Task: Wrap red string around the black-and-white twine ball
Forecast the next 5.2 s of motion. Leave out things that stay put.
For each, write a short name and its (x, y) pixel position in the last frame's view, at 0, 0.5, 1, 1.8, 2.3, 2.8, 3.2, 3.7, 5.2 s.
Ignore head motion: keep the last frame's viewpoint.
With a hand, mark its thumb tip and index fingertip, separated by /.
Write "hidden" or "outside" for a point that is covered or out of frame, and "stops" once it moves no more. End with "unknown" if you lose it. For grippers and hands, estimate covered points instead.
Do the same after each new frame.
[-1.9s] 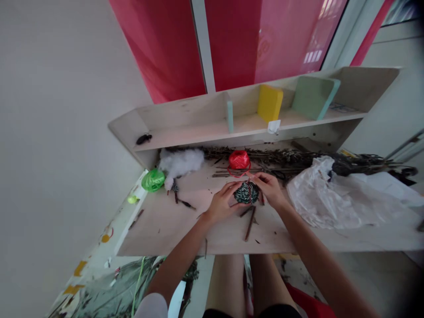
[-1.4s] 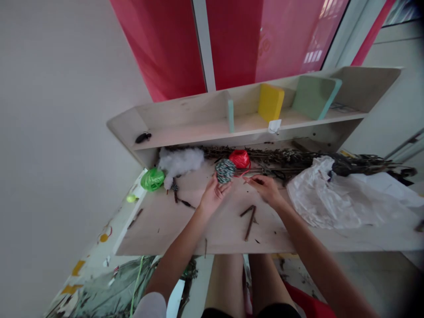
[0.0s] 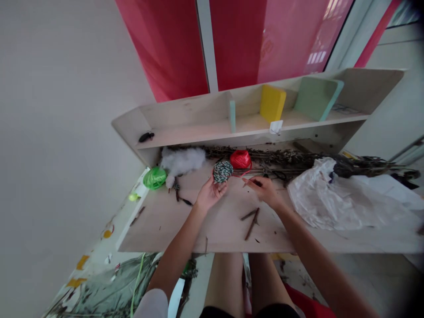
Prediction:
black-and-white twine ball: (223, 171) (229, 178) (245, 194) (222, 171) (241, 188) (246, 189) (222, 173) (246, 193) (245, 189)
red string: (241, 178) (241, 183) (247, 181) (236, 181) (248, 177) (252, 175) (238, 188) (251, 179) (250, 175)
left hand: (215, 174)/(221, 174) (233, 186)/(224, 172) (240, 202)/(241, 183) (217, 173)/(218, 171) (243, 198)/(240, 180) (236, 192)/(238, 178) (221, 175)/(216, 169) (244, 204)/(246, 185) (237, 195)/(238, 178)
right hand: (245, 181)/(246, 188) (240, 187)/(245, 194) (250, 179)/(253, 186) (239, 188)/(239, 193) (250, 177)/(250, 184) (253, 175)/(252, 181) (238, 190)/(240, 197) (252, 176)/(251, 183) (251, 175)/(252, 183)

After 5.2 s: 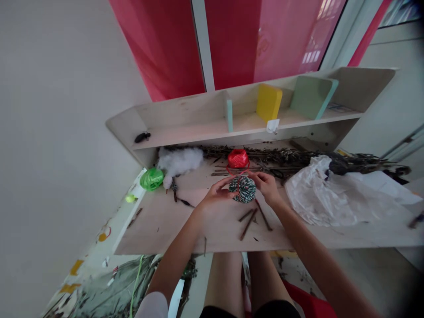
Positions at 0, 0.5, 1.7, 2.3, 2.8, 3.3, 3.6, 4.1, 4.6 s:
black-and-white twine ball: (242, 188) (229, 178) (227, 177) (238, 182) (229, 178) (245, 193) (229, 175) (229, 179) (244, 193)
red string: (248, 174) (235, 182) (237, 179) (250, 176) (234, 180) (249, 177) (242, 176) (236, 181) (245, 178)
left hand: (235, 195)/(236, 177) (231, 183)/(223, 172) (230, 182)/(221, 170) (227, 186)/(229, 173) (232, 183)/(223, 171) (242, 200)/(241, 182) (220, 179)/(222, 169) (231, 186)/(225, 171) (237, 198)/(239, 181)
right hand: (249, 174)/(250, 182) (235, 188)/(238, 194) (236, 185)/(236, 190) (245, 176)/(246, 185) (236, 186)/(237, 193) (251, 173)/(248, 180) (241, 181)/(242, 188) (236, 187)/(237, 194) (248, 174)/(247, 180)

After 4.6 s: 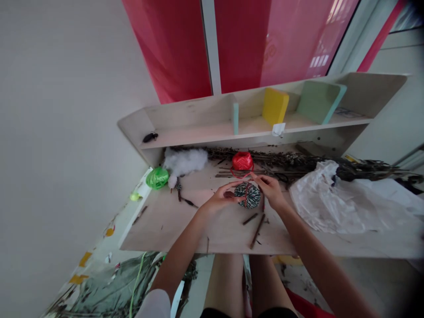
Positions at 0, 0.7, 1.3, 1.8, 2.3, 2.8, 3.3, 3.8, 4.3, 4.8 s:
black-and-white twine ball: (248, 195) (228, 177) (250, 195) (245, 189) (227, 171) (231, 179) (248, 195) (242, 182) (224, 171) (217, 174)
red string: (250, 180) (238, 185) (252, 181) (252, 177) (243, 176) (240, 183) (254, 177) (253, 175) (242, 177) (240, 177)
left hand: (241, 200)/(243, 183) (228, 181)/(220, 170) (243, 202)/(245, 184) (232, 192)/(238, 179) (219, 175)/(222, 174) (232, 181)/(224, 173) (248, 202)/(249, 186) (231, 185)/(233, 174) (216, 176)/(219, 177) (210, 177)/(221, 175)
right hand: (253, 177)/(251, 182) (238, 192)/(240, 198) (256, 175)/(255, 183) (248, 181)/(247, 187) (248, 181)/(247, 188) (241, 187)/(243, 195) (256, 175)/(256, 182) (251, 178)/(253, 184) (247, 181)/(246, 186) (244, 184)/(245, 189)

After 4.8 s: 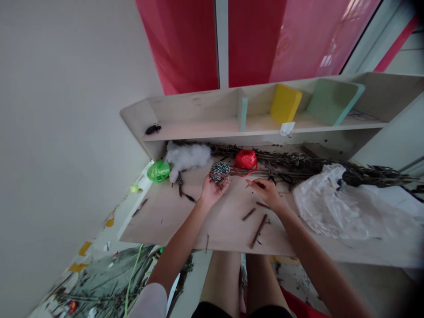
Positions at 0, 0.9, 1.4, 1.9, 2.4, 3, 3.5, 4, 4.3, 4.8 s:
black-and-white twine ball: (220, 171) (223, 174) (234, 169) (235, 170) (234, 172) (231, 169) (230, 171) (226, 163) stops
red string: (243, 176) (256, 172) (262, 161) (257, 160) (256, 161) (252, 160) (250, 169) (249, 166) stops
left hand: (212, 173)/(224, 172) (219, 166)/(230, 166) (229, 163)/(240, 163) (229, 163)/(242, 164) (229, 163)/(241, 164) (226, 162)/(237, 162) (223, 165)/(235, 164) (217, 158)/(231, 157) (218, 158)/(232, 157) (218, 160)/(225, 158)
right hand: (248, 182)/(248, 188) (260, 176)/(258, 181) (269, 169)/(268, 177) (267, 166)/(267, 175) (267, 166)/(269, 176) (266, 169)/(267, 177) (262, 176)/(262, 181) (254, 183)/(254, 187) (247, 184)/(249, 190) (235, 192)/(235, 196)

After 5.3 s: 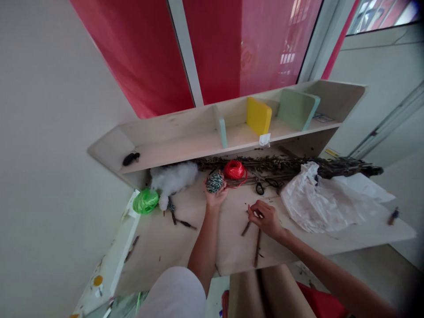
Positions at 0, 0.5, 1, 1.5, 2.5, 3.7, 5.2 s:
black-and-white twine ball: (215, 182) (218, 182) (225, 182) (223, 180) (224, 181) (230, 182) (241, 189)
left hand: (207, 179)/(218, 175) (210, 177)/(221, 172) (216, 176)/(227, 172) (214, 176)/(222, 171) (214, 176)/(218, 171) (228, 176)/(225, 174) (239, 181)/(240, 178)
right hand: (249, 208)/(252, 217) (246, 223)/(248, 228) (234, 195)/(235, 192) (230, 188)/(232, 189) (231, 192)/(233, 197) (233, 197)/(232, 202) (246, 170)/(244, 179)

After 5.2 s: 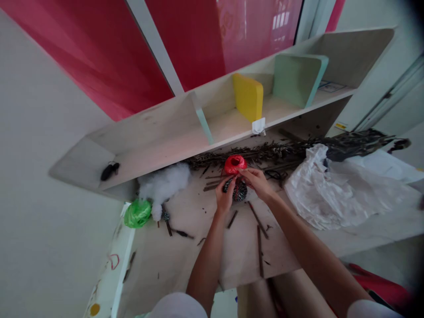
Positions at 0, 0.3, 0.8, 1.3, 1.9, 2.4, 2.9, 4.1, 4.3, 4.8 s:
black-and-white twine ball: (237, 190) (238, 191) (232, 190) (231, 193) (215, 183) (210, 182) (207, 184) (216, 182) stops
red string: (237, 178) (238, 179) (235, 178) (237, 177) (229, 179) (225, 183) (224, 183) (226, 186) (226, 186) (223, 190)
left hand: (234, 180)/(235, 177) (233, 181)/(233, 177) (221, 180)/(227, 177) (224, 181)/(231, 179) (201, 181)/(219, 174) (198, 181)/(215, 174) (199, 180)/(215, 175) (204, 178)/(221, 174) (204, 178)/(221, 174) (207, 177)/(220, 176)
right hand: (239, 169)/(239, 178) (237, 171)/(237, 179) (237, 172)/(236, 177) (238, 169)/(236, 176) (231, 177)/(233, 184) (229, 179)/(230, 185) (229, 180)/(231, 187) (228, 188)/(230, 194) (229, 187)/(230, 194) (224, 192)/(228, 199)

